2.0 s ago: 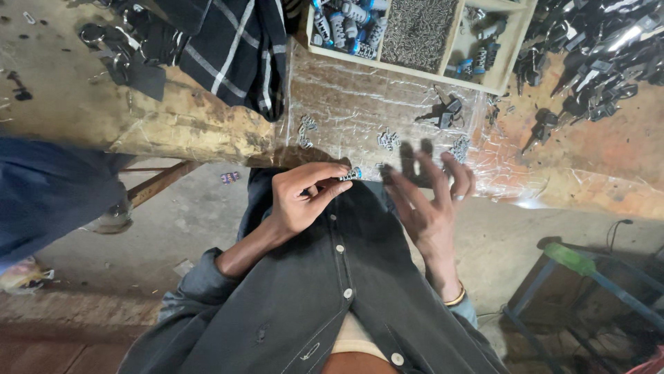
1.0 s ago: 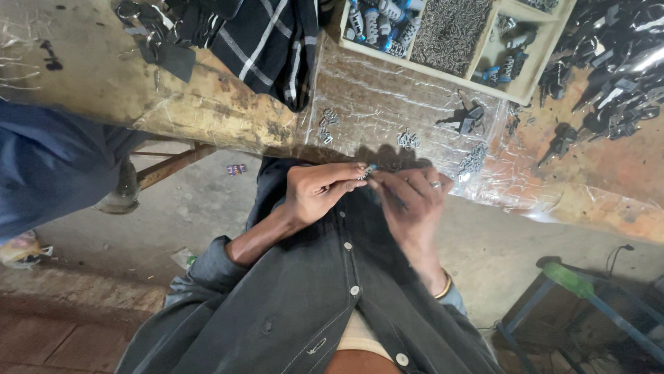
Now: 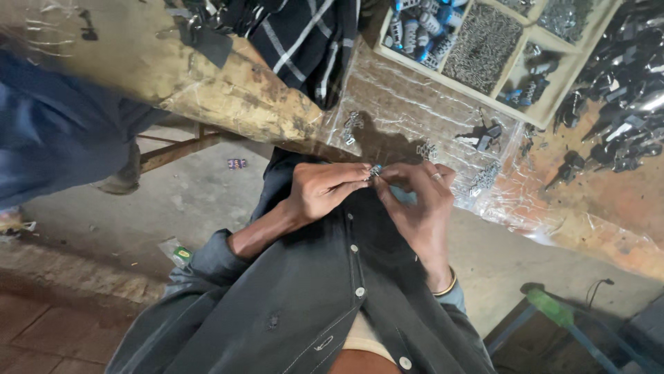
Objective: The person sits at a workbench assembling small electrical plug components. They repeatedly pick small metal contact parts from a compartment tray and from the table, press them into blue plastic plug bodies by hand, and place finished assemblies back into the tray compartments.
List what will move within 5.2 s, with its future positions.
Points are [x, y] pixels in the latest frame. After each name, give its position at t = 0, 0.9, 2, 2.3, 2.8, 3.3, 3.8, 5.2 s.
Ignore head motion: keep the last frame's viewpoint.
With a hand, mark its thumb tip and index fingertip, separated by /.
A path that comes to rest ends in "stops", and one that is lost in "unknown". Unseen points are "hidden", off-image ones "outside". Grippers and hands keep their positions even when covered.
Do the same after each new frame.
small silver cylindrical plug body with blue end: [375, 171] [393, 177] [396, 176] [394, 176] [384, 171] [370, 168] [330, 150] [365, 165]
left hand: [364, 183]/[363, 171] [382, 185]/[385, 172] [384, 184]/[386, 172] [384, 186]/[384, 173] [368, 182]/[375, 170] [357, 178]/[357, 169] [322, 162]/[317, 151] [354, 177]/[356, 161]
right hand: [377, 184]/[387, 170] [424, 182]/[428, 182] [430, 204]/[437, 198] [407, 195]/[416, 190] [390, 190]/[408, 187] [373, 181]/[380, 173] [357, 181]/[365, 158] [383, 177]/[387, 170]

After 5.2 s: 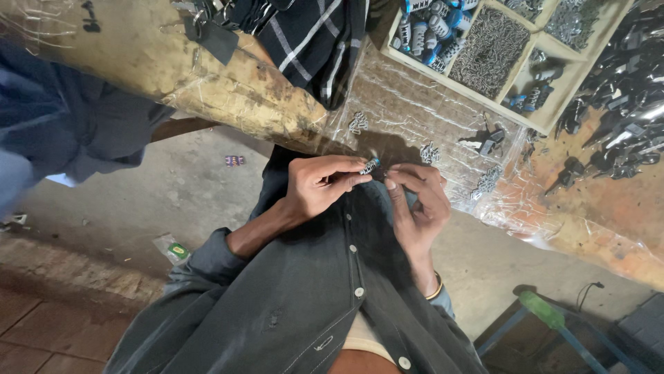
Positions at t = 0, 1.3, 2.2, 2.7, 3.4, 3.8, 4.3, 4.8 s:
small silver cylindrical plug body with blue end: [369, 166] [370, 166] [367, 162] [369, 167] [363, 162] [362, 160] [345, 154] [353, 162]
left hand: [359, 178]/[361, 162] [355, 176]/[360, 167] [356, 173]/[356, 159] [354, 177]/[356, 170] [353, 171]/[353, 158] [353, 170]/[353, 157] [337, 167]/[334, 155] [343, 174]/[342, 161]
right hand: [388, 179]/[393, 173] [370, 183]/[382, 172] [371, 176]/[382, 173] [370, 187]/[375, 179] [348, 164]/[350, 153] [371, 209]/[366, 195] [395, 180]/[399, 168] [416, 153]/[427, 141]

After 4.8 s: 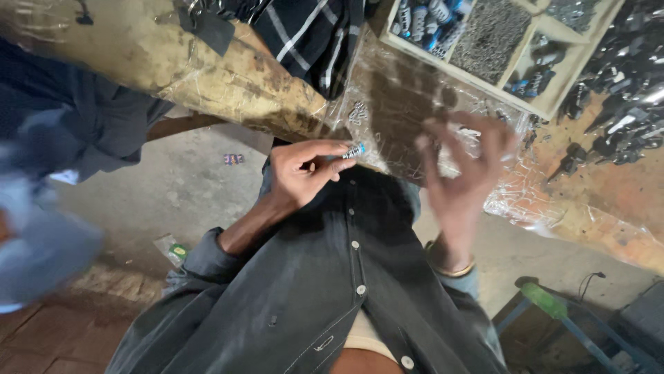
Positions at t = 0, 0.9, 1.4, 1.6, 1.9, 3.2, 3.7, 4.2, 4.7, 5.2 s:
small silver cylindrical plug body with blue end: [354, 152] [369, 158] [370, 157] [373, 160] [374, 161] [379, 166] [365, 156] [376, 157] [384, 158] [382, 158]
left hand: [344, 163]/[343, 151] [361, 168]/[359, 153] [364, 169]/[361, 155] [366, 173]/[364, 157] [368, 174]/[365, 156] [361, 172]/[367, 162] [353, 166]/[354, 154] [364, 167]/[366, 154] [373, 165]/[374, 152] [372, 168]/[372, 154]
right hand: [419, 140]/[430, 126] [503, 58]/[508, 63] [390, 163]/[394, 154] [384, 165]/[387, 157] [383, 164]/[386, 157] [465, 153]/[460, 154] [506, 100]/[505, 97] [409, 179]/[416, 176] [412, 180]/[424, 175] [413, 181]/[423, 175]

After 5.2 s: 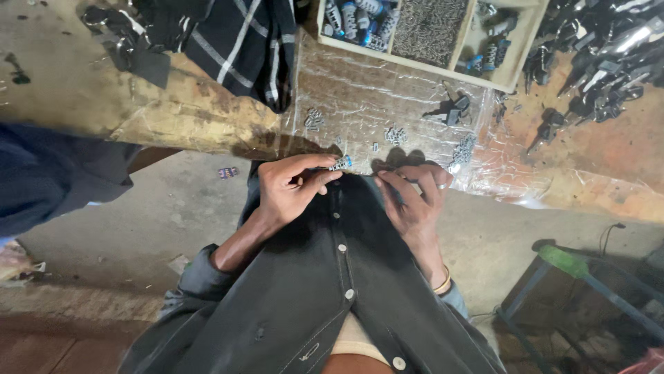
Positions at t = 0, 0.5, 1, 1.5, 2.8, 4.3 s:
small silver cylindrical plug body with blue end: [340, 163] [317, 159] [349, 167] [350, 168] [344, 172] [350, 262]
left hand: [332, 175]/[330, 162] [306, 169]/[306, 157] [339, 179]/[338, 164] [340, 181]/[340, 165] [336, 185]/[334, 176] [338, 228]/[332, 210]
right hand: [378, 180]/[384, 174] [337, 177]/[342, 152] [372, 182]/[375, 177] [358, 179]/[368, 173] [347, 185]/[358, 167] [375, 250]/[374, 244]

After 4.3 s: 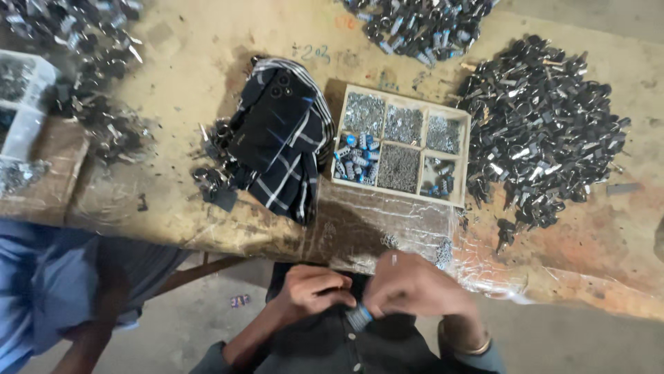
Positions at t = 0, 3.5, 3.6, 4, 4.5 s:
small silver cylindrical plug body with blue end: [359, 316] [433, 153] [417, 154] [394, 163] [390, 154]
right hand: [376, 307]/[374, 300] [435, 159]/[439, 151] [422, 161]/[423, 151] [402, 167]/[404, 157] [404, 160]/[402, 151]

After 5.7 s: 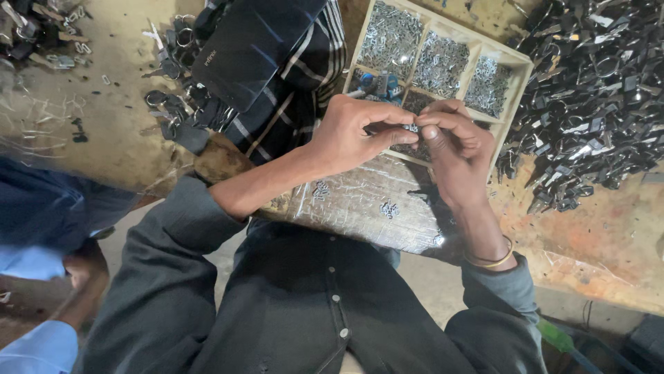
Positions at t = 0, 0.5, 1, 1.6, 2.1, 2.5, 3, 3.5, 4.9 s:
right hand: [421, 132]/[420, 123] [428, 134]/[432, 117] [437, 120]/[443, 119] [428, 129]/[429, 118] [434, 130]/[438, 121] [435, 131]/[436, 122] [422, 134]/[422, 122] [422, 135]/[422, 121] [442, 125]/[445, 119]

